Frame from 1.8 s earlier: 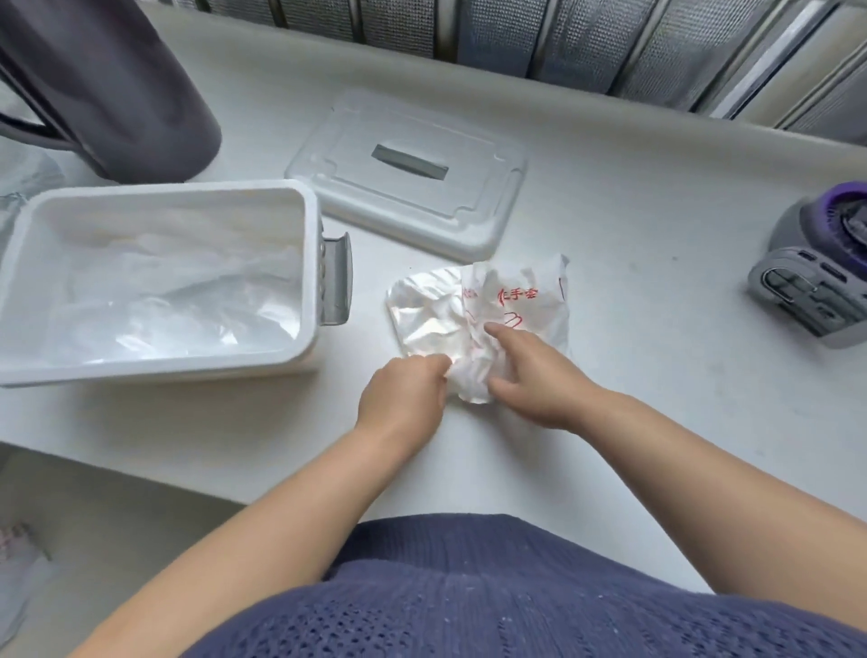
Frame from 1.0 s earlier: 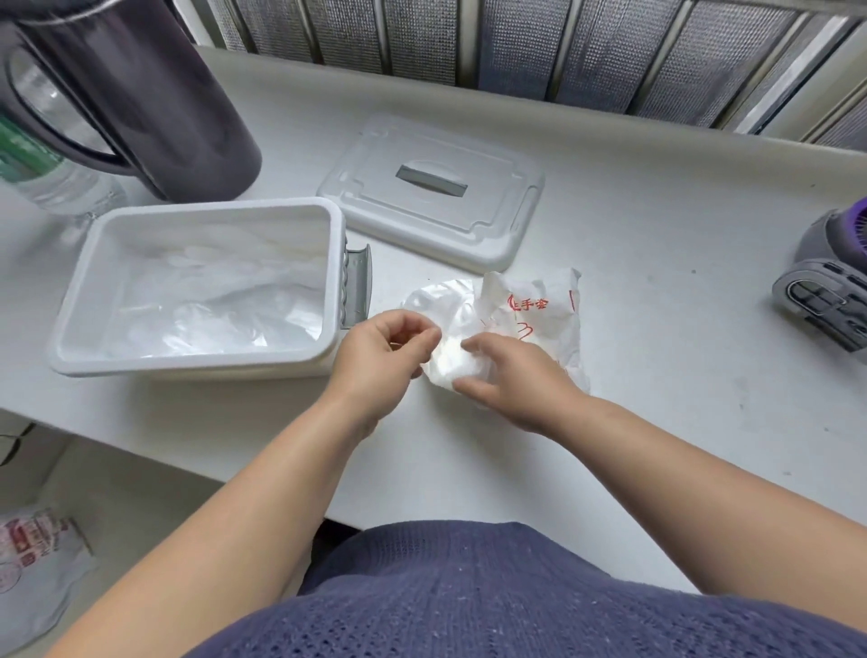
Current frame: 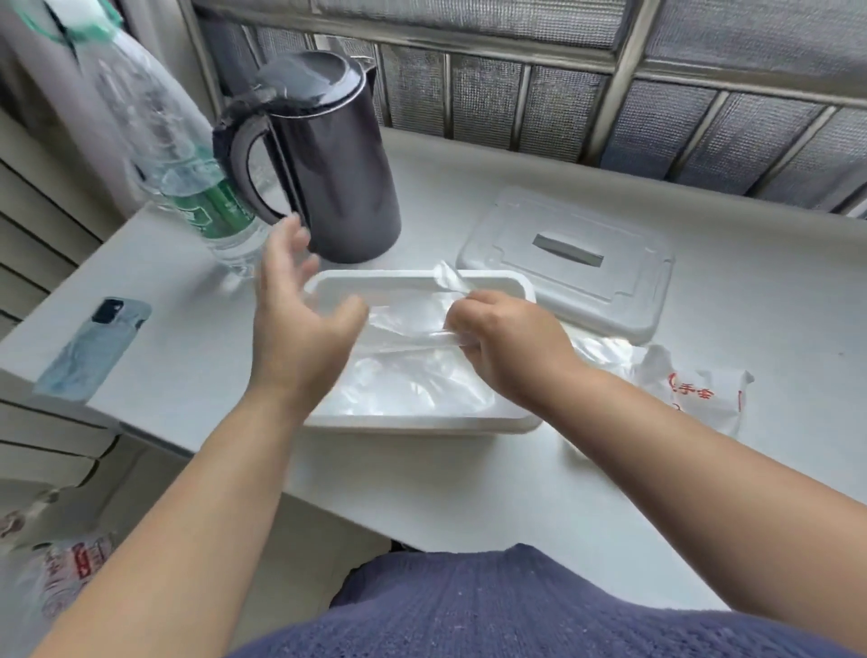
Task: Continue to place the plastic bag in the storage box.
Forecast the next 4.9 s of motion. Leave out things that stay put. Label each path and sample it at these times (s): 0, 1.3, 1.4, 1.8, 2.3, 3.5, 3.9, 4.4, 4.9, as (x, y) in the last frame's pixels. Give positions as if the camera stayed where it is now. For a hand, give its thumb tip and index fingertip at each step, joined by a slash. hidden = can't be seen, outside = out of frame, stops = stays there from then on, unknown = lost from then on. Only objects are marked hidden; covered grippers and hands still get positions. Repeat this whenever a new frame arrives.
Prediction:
white glove packet with red print: (677, 393) (677, 393) (677, 393) (677, 393) (679, 390) (639, 380) stops
clear plastic glove: (413, 326) (409, 380) (407, 382) (437, 369) (437, 369) hidden hidden hidden hidden
clear plastic glove: hidden hidden hidden hidden (634, 377) (489, 303) (418, 302) (374, 336) (416, 374)
left hand: (371, 290)/(324, 215) (385, 393)/(399, 374) (395, 405)/(406, 373) (420, 360)/(412, 342) (633, 428)/(616, 379) (398, 264)/(410, 262) (335, 282)/(289, 238) (313, 284)/(321, 292) (395, 389)/(409, 361)
right hand: (468, 337)/(455, 335) (453, 391)/(465, 395) (431, 369)/(453, 379) (446, 329)/(438, 296) (648, 406)/(625, 374) (490, 394)/(497, 345) (465, 360)/(437, 346) (462, 346)/(436, 349) (472, 380)/(451, 391)

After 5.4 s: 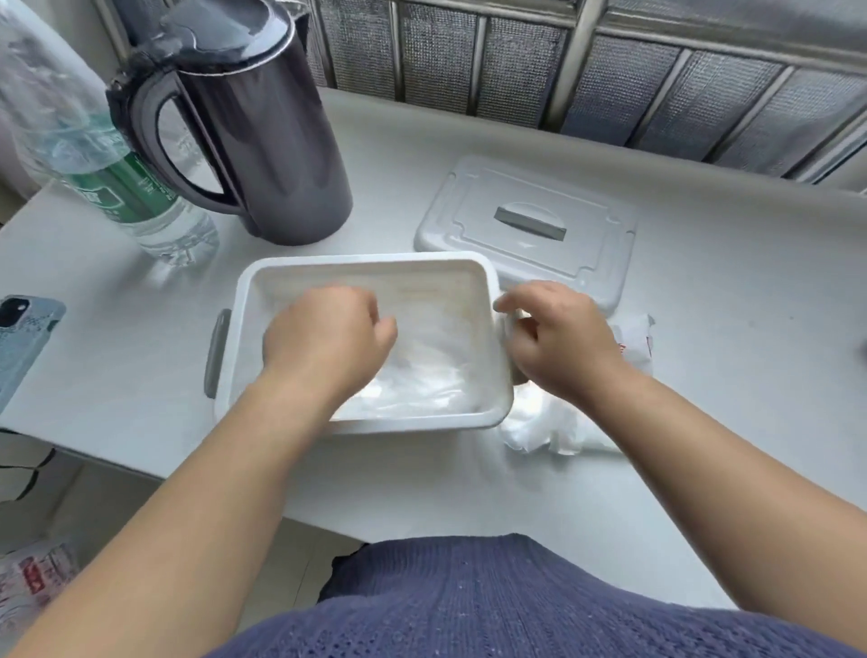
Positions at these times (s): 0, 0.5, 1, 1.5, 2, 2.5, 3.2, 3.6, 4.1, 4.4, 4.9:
white glove packet with red print: (626, 355) (598, 367) (636, 363) (650, 367) stops
clear plastic glove: hidden hidden (606, 377) (554, 302) (353, 315) (346, 333) (330, 304) (341, 303) (383, 365) (379, 370) (392, 375)
left hand: (381, 305)/(369, 320) (548, 447)/(541, 416) (595, 377)/(591, 399) (466, 237)/(484, 249) (262, 306)/(233, 287) (335, 327)/(352, 330) (295, 283)/(304, 286) (275, 267)/(291, 259) (375, 342)/(384, 290) (337, 353)/(340, 346) (373, 351)/(393, 350)
right hand: (521, 324)/(490, 317) (562, 449)/(563, 390) (598, 427)/(604, 349) (551, 347)/(610, 262) (426, 323)/(402, 321) (427, 339)/(398, 330) (423, 300)/(406, 295) (432, 320)/(406, 298) (420, 360)/(406, 366) (431, 356)/(422, 366) (429, 331)/(419, 338)

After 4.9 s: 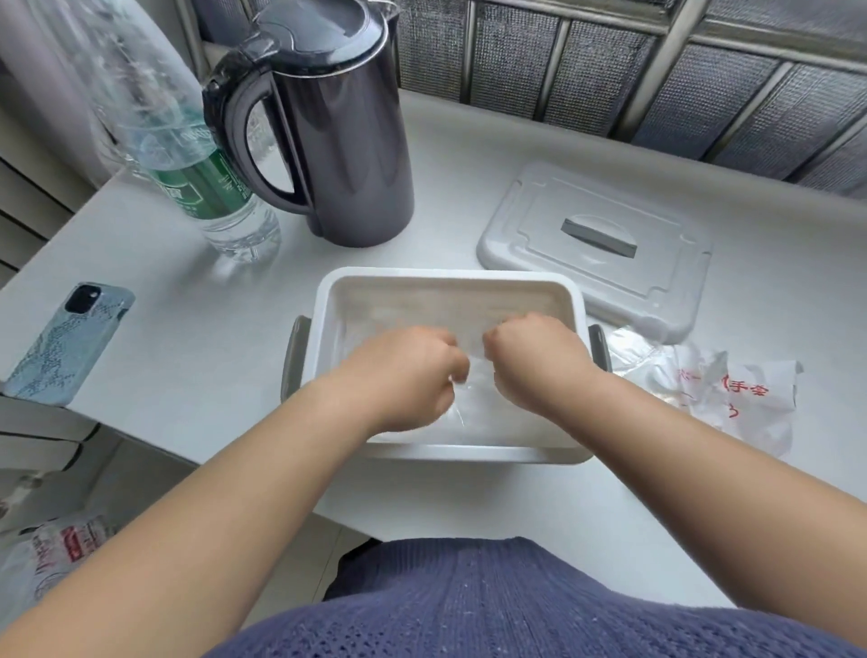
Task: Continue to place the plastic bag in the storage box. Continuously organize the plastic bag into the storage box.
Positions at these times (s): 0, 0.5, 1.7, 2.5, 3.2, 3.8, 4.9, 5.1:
white glove packet with red print: (722, 396) (722, 396) (695, 392) (733, 396) (721, 394) stops
clear plastic glove: (467, 393) (443, 398) (472, 385) (472, 385) hidden hidden hidden hidden
clear plastic glove: hidden hidden (680, 411) (718, 419) (493, 336) (428, 350) (444, 394) (449, 396)
left hand: (449, 368)/(465, 366) (414, 404)/(409, 354) (687, 444)/(672, 441) (725, 384)/(719, 412) (395, 302)/(404, 309) (383, 335)/(390, 319) (433, 423)/(421, 393) (433, 378)/(403, 409)
right hand: (503, 349)/(488, 354) (484, 393)/(493, 339) (684, 478)/(681, 397) (682, 420)/(681, 436) (530, 351)/(512, 350) (488, 351)/(487, 362) (473, 409)/(480, 373) (471, 383)/(476, 379)

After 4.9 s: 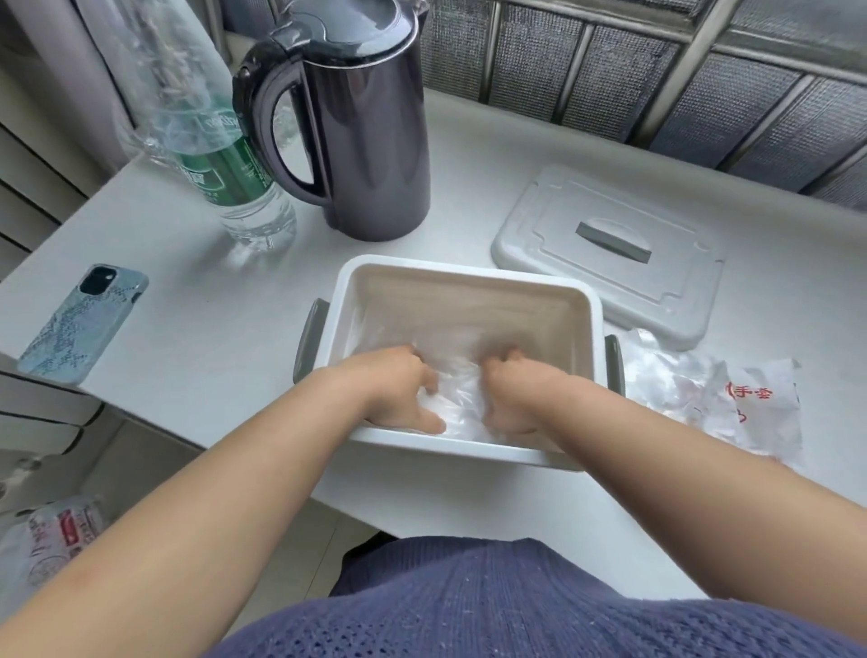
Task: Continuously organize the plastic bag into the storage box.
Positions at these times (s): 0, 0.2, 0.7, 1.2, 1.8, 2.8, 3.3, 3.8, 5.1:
white glove packet with red print: (732, 403) (732, 403) (732, 403) (738, 421) (764, 406) (764, 406) (764, 406) (764, 406) (767, 429)
clear plastic glove: (457, 389) (462, 392) (449, 372) (449, 372) hidden hidden hidden hidden hidden
clear plastic glove: hidden hidden hidden (685, 419) (790, 329) (461, 376) (451, 385) (498, 385) (498, 385)
left hand: (445, 418)/(432, 388) (447, 373)/(415, 403) (742, 426)/(718, 409) (651, 436)/(665, 438) (673, 321)/(695, 318) (428, 379)/(456, 377) (445, 425)/(448, 333) (487, 312)/(456, 300) (675, 447)/(662, 456)
right hand: (485, 406)/(492, 371) (485, 379)/(489, 376) (726, 394)/(696, 364) (688, 497)/(684, 423) (693, 443)/(678, 346) (513, 363)/(514, 379) (466, 389)/(476, 334) (572, 301)/(553, 292) (737, 495)/(729, 408)

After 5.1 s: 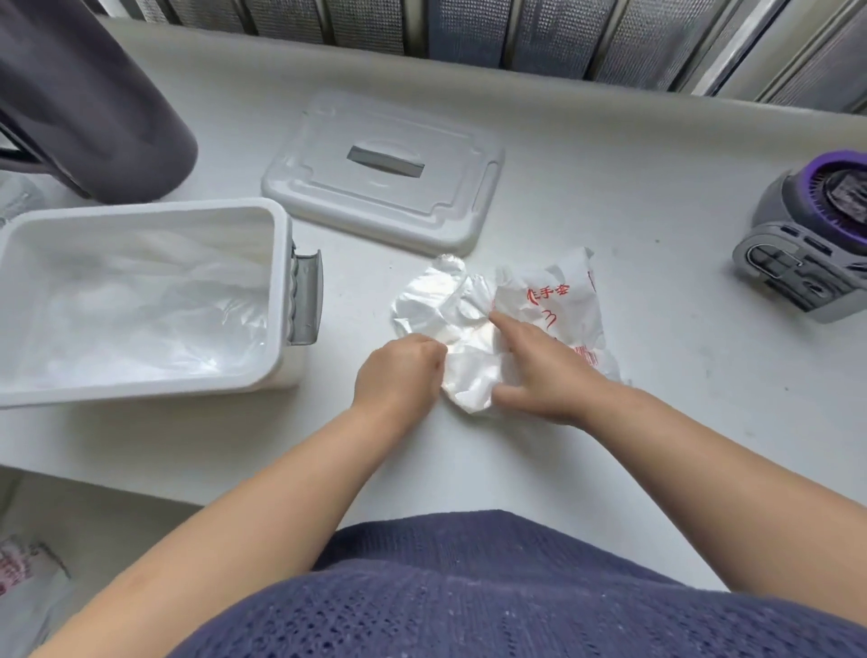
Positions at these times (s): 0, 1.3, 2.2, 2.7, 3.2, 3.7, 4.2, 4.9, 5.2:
clear plastic glove: (447, 332) (121, 246) (211, 341) (152, 308) (152, 308) hidden hidden hidden hidden
clear plastic glove: hidden (355, 437) (355, 437) (355, 437) (356, 377) (228, 306) outside (158, 301) (176, 328)
left hand: (436, 353)/(432, 365) outside/(62, 232) (179, 359)/(199, 328) (261, 340)/(275, 304) (401, 449)/(369, 318) (216, 240)/(193, 283) outside (72, 270)/(99, 268) (178, 369)/(215, 317)
right hand: (489, 386)/(484, 304) (208, 268)/(190, 279) (247, 333)/(242, 344) (348, 358)/(360, 322) (371, 342)/(381, 359) (200, 189)/(246, 210) (67, 129)/(88, 142) (223, 309)/(218, 282) (211, 268)/(209, 228)

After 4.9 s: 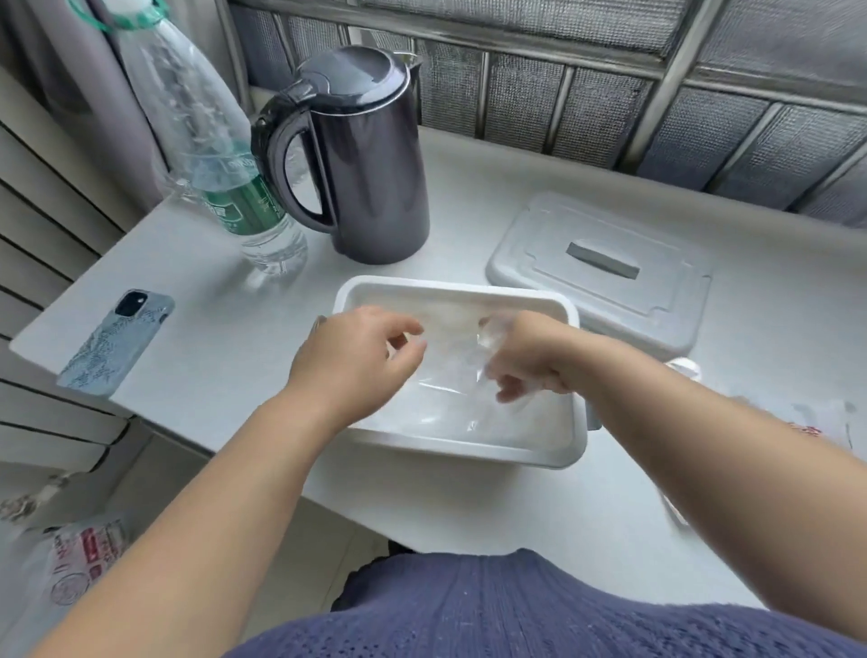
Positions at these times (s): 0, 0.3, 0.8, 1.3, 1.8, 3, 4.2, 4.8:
white glove packet with red print: (799, 425) (799, 425) (799, 425) (799, 425) (787, 447) (792, 450) (727, 453) (727, 453)
clear plastic glove: (461, 366) (456, 390) (448, 396) (490, 401) (473, 396) (473, 396) hidden hidden
clear plastic glove: hidden hidden hidden hidden hidden (720, 438) (604, 374) (443, 351)
left hand: (422, 334)/(429, 333) (438, 424)/(461, 380) (438, 424)/(430, 385) (461, 407)/(452, 385) (738, 456)/(721, 449) (731, 429)/(700, 459) (544, 242)/(554, 283) (393, 351)/(376, 313)
right hand: (498, 380)/(478, 351) (494, 342)/(495, 308) (485, 415)/(485, 380) (585, 351)/(564, 328) (738, 441)/(698, 411) (706, 459)/(694, 422) (664, 368)/(671, 375) (476, 377)/(446, 376)

